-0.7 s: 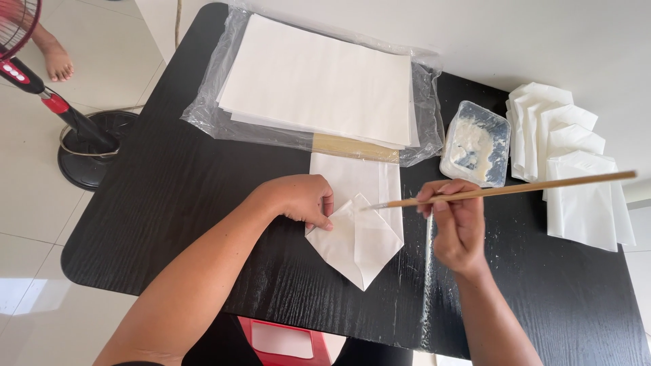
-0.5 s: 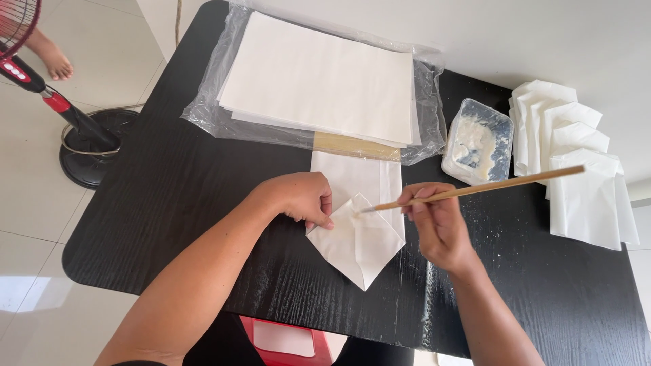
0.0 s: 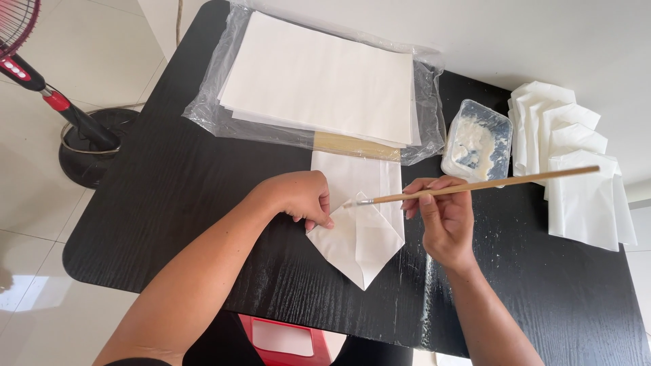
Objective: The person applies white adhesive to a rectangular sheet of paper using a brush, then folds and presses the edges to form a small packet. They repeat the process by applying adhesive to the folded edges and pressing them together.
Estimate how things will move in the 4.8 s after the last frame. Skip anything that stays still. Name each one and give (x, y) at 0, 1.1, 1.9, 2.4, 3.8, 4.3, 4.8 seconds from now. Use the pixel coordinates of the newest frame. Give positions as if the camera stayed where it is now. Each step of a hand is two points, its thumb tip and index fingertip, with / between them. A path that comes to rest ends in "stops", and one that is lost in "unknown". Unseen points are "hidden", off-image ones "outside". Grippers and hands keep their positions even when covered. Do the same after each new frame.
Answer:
wooden-handled glue brush: (472, 187) (501, 169) (535, 174) (486, 193) stops
partly folded white paper packet: (357, 217) (357, 216) (352, 210) (353, 209) (353, 207) stops
left hand: (324, 225)/(320, 224) (325, 229)/(319, 225) (330, 221)/(316, 215) (332, 218)/(320, 212) (331, 222)/(336, 210) (333, 231)/(342, 222) (340, 263)/(344, 232)
right hand: (427, 194)/(431, 190) (450, 190)/(452, 169) (511, 156)/(505, 150) (505, 200)/(481, 167) (369, 225)/(364, 207) (369, 232)/(357, 222) (369, 238)/(352, 226)

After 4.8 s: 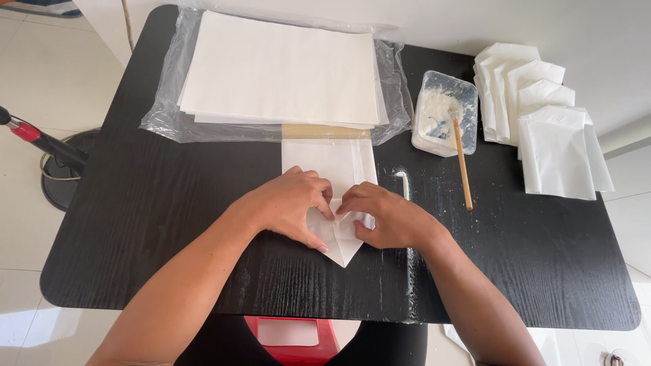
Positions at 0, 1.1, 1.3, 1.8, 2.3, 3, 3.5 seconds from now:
wooden-handled glue brush: (462, 160) (462, 160) (462, 160) (462, 160) (462, 160) (516, 139) (516, 139)
left hand: (328, 254)/(330, 223) (331, 260)/(331, 223) (331, 241)/(331, 223) (337, 219)/(332, 219) (338, 214)/(338, 207) (341, 247)/(343, 224) (341, 244)/(345, 220)
right hand: (356, 225)/(337, 215) (343, 259)/(339, 215) (337, 243)/(337, 209) (436, 195)/(431, 183) (445, 174)/(451, 148) (496, 131)/(492, 130) (494, 131)/(488, 134)

